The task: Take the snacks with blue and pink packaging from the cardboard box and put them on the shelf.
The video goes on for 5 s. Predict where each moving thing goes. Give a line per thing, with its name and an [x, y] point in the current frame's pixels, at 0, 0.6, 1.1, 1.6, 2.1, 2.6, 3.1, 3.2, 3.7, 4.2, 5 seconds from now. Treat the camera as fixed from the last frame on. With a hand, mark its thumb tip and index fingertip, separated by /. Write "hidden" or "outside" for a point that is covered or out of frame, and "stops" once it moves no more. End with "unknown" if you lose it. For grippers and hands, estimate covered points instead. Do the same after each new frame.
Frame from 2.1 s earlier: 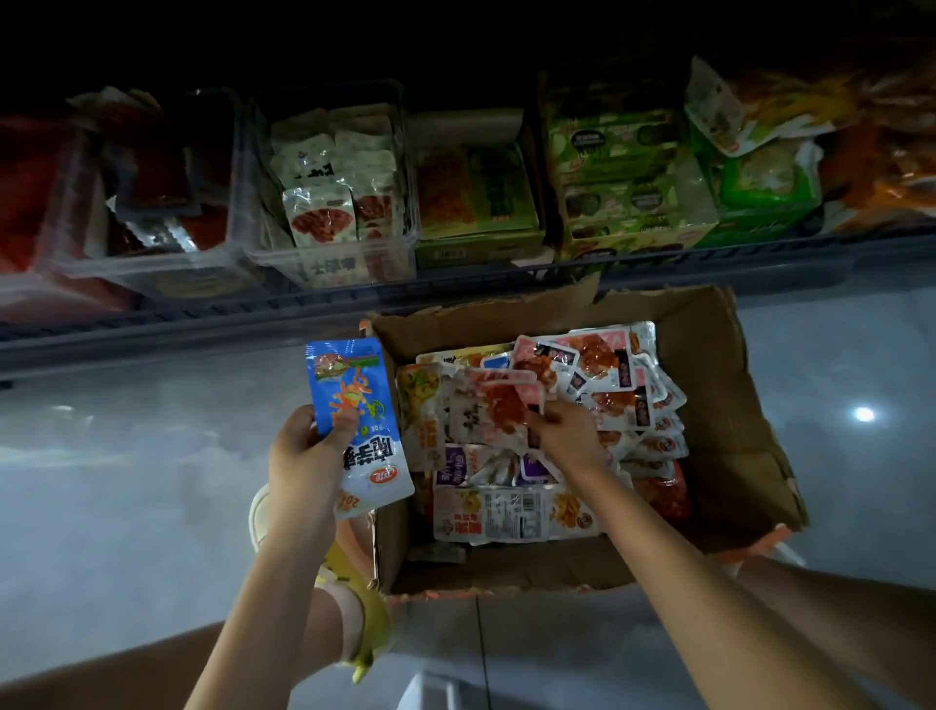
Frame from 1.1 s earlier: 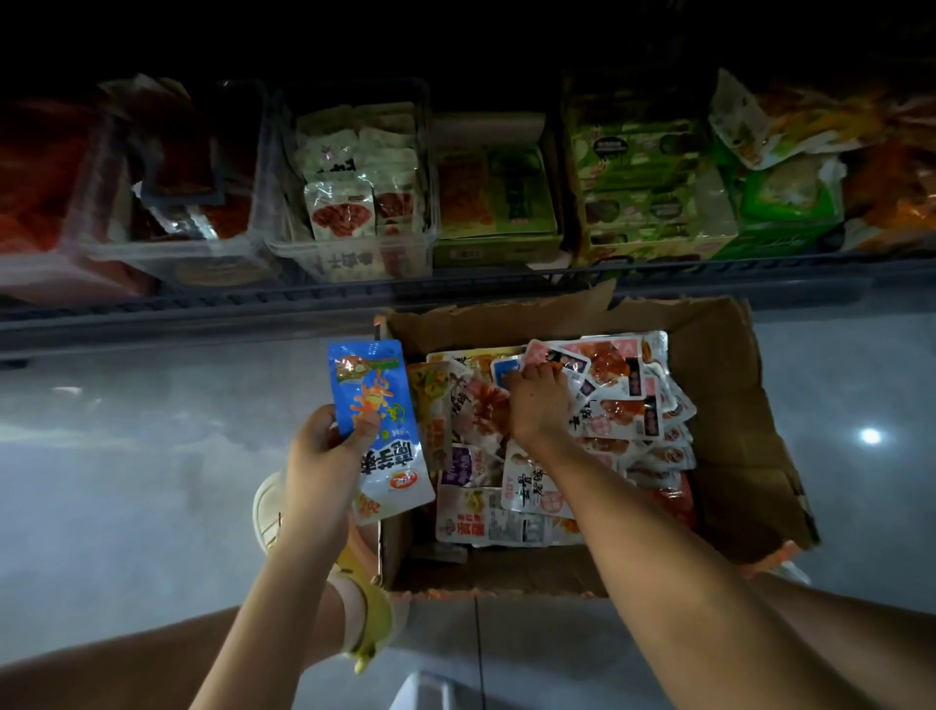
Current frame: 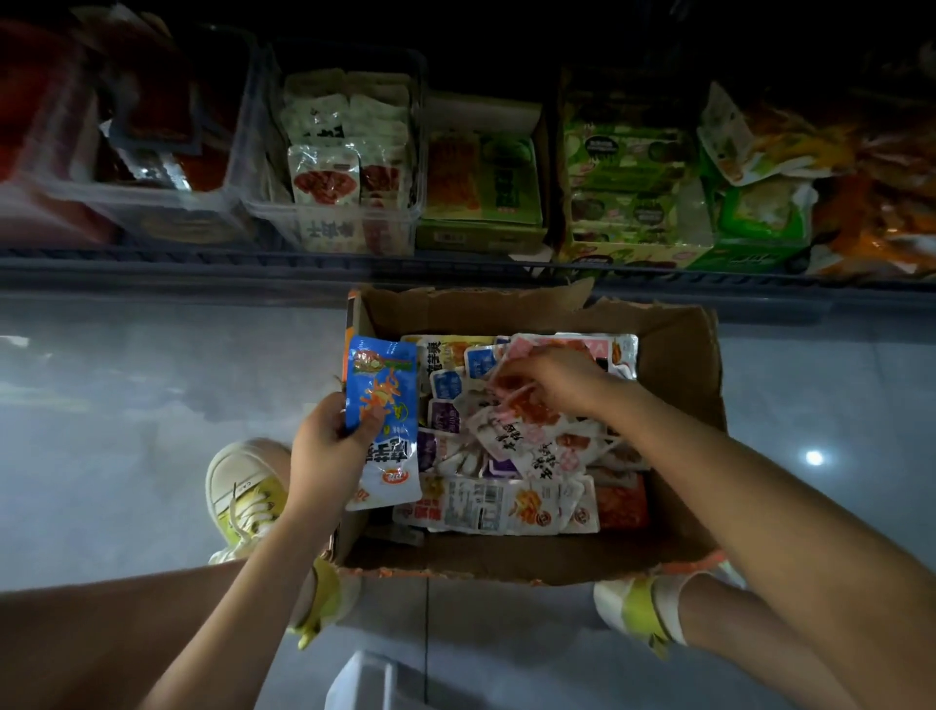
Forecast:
blue konjac snack packet: [383, 422] [383, 421] [384, 412] [106, 178] hidden hidden hidden hidden hidden hidden hidden
small bunch of pink-and-white snack packets: [535, 432] [520, 436] [544, 394] [372, 342] hidden hidden hidden hidden hidden hidden hidden
left hand: [382, 399]/[379, 402] [382, 401]/[379, 404] [372, 398]/[371, 385] [124, 209]/[200, 180] unknown
right hand: [534, 386]/[497, 368] [539, 426]/[552, 421] [557, 412]/[574, 413] [428, 348]/[412, 272] unknown

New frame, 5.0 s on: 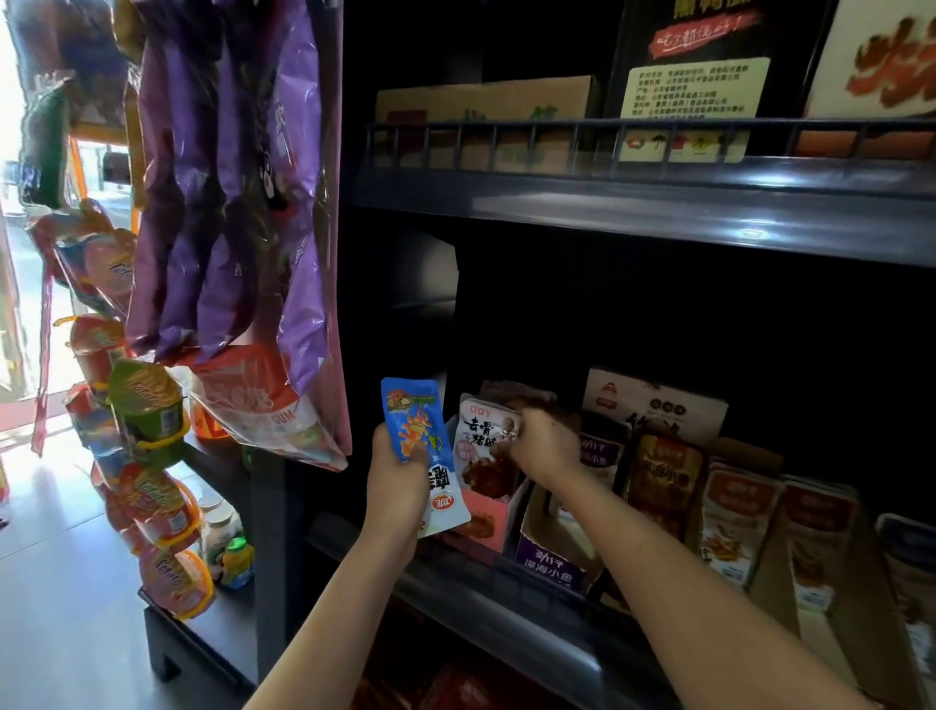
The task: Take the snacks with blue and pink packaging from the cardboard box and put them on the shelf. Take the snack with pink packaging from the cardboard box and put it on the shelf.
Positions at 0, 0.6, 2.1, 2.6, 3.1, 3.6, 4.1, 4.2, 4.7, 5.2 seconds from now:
blue konjac snack packet: [424, 454] [455, 470] outside outside outside outside hidden hidden hidden hidden
small bunch of pink-and-white snack packets: [486, 448] [506, 446] hidden hidden hidden hidden hidden hidden hidden hidden
left hand: [421, 437]/[413, 416] [455, 453]/[451, 434] outside outside outside outside outside outside outside outside
right hand: [490, 443]/[501, 414] [535, 433]/[549, 416] outside outside outside unknown

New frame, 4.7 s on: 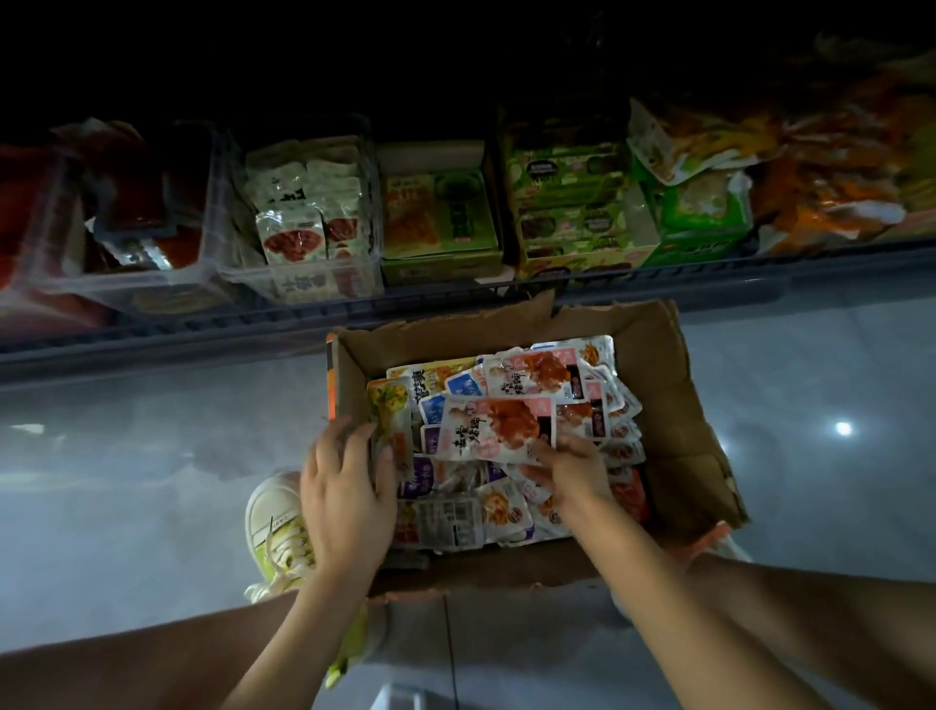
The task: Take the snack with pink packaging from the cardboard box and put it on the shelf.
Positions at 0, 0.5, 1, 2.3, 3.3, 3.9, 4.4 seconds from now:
thick stack of pink-and-white snack packets: [496, 429] [421, 420] [420, 448] [443, 484] [447, 486] [462, 479] [429, 452]
left hand: [385, 446]/[370, 431] [408, 413]/[391, 396] [412, 428]/[409, 411] [436, 454]/[434, 438] [451, 461]/[435, 445] [473, 456]/[437, 433] [439, 431]/[397, 405]
right hand: [530, 448]/[530, 435] [537, 390]/[548, 382] [545, 415]/[569, 401] [533, 469]/[538, 461] [538, 464]/[540, 453] [553, 457]/[545, 412] [570, 386]/[575, 397]

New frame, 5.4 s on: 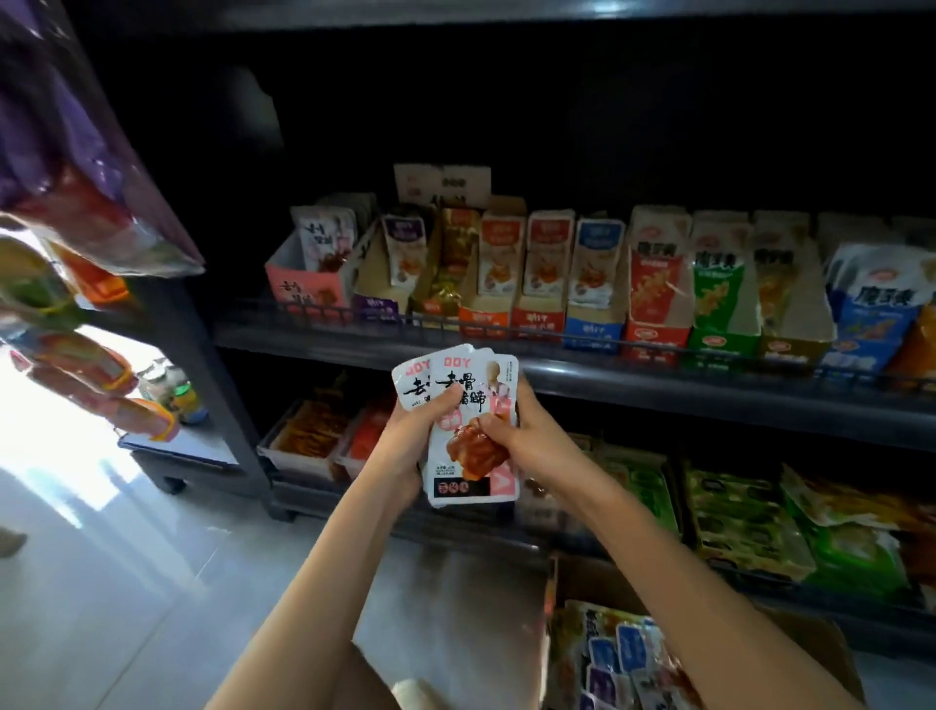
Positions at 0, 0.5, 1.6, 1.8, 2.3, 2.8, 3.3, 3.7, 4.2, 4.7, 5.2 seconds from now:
thick stack of pink-and-white snack packets: [465, 426] [333, 274] [318, 243] [319, 240] [320, 245] [319, 246] [316, 245] [307, 238] stops
left hand: [466, 392]/[463, 385] [339, 253]/[329, 232] [316, 249]/[308, 229] [311, 252]/[305, 212] [298, 256]/[275, 203] [301, 247]/[283, 213] [298, 246]/[281, 217] [293, 240]/[265, 206] [414, 322]/[420, 310] [620, 602]/[630, 598] [609, 678]/[616, 663]
right hand: [474, 408]/[484, 361] [352, 283]/[351, 252] [334, 245]/[350, 223] [333, 240]/[350, 212] [337, 250]/[340, 223] [332, 255]/[344, 228] [325, 251]/[347, 221] [345, 249]/[370, 213] [486, 381]/[496, 352] outside outside/[719, 703]

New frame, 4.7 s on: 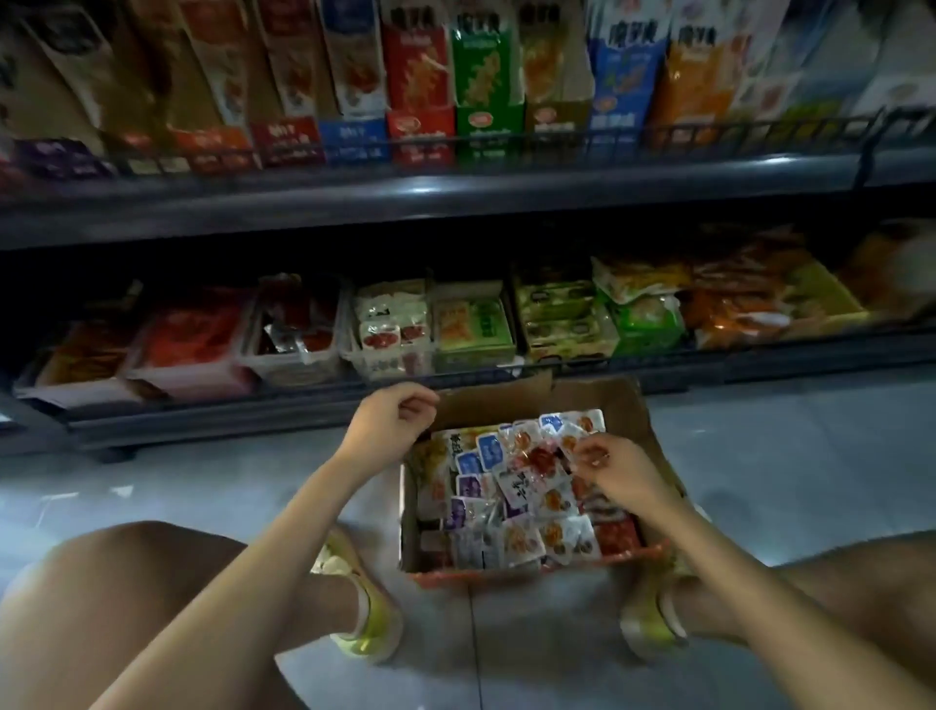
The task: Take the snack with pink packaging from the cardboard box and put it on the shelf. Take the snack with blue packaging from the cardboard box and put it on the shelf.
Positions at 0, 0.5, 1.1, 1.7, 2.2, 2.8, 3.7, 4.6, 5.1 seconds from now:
single pink-and-white snack packet: [529, 474] [529, 474] [552, 471] [481, 486] [256, 269] outside outside hidden hidden
left hand: [431, 408]/[440, 402] [457, 476]/[462, 463] [454, 490]/[460, 476] [473, 469]/[467, 450] [236, 255]/[207, 224] outside outside [446, 410]/[451, 404] [442, 456]/[446, 438]
right hand: [568, 466]/[571, 461] [552, 492]/[556, 463] [554, 473]/[567, 462] [494, 478]/[493, 475] [274, 260]/[275, 239] outside outside [550, 473]/[552, 466] [515, 445]/[533, 422]

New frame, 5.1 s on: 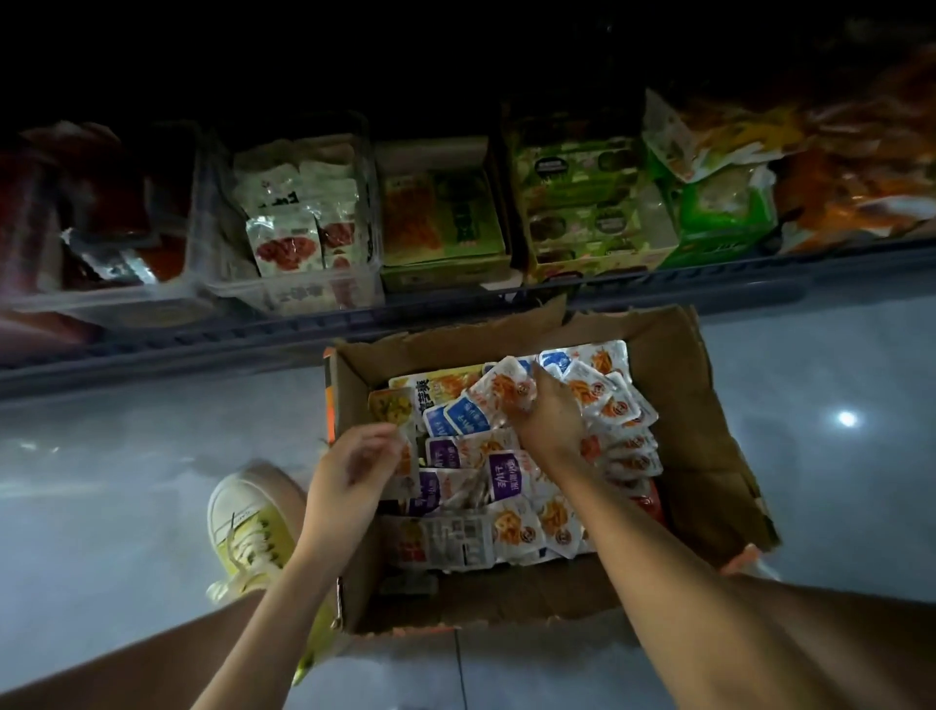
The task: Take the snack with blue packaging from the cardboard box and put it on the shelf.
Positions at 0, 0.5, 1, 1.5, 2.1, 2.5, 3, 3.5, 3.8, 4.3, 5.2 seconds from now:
bunch of blue-and-white fish snack packets: [490, 397] [518, 421] [435, 448] [427, 460] [492, 490] [443, 497] [397, 470] [410, 480] [457, 511] [778, 606] hidden
left hand: [399, 452]/[404, 429] [416, 456]/[421, 445] [415, 455]/[392, 429] [407, 458]/[390, 428] [446, 443]/[456, 428] [443, 467]/[417, 444] [393, 449]/[375, 429] [408, 447]/[386, 424] [434, 442]/[413, 407] [605, 343]/[590, 277] unknown
right hand: [508, 400]/[534, 365] [545, 440]/[540, 427] [501, 434]/[497, 426] [508, 408]/[509, 404] [520, 441]/[516, 462] [506, 423]/[497, 434] [470, 414]/[465, 391] [504, 392]/[499, 398] [527, 426]/[525, 432] [674, 347]/[716, 261] unknown

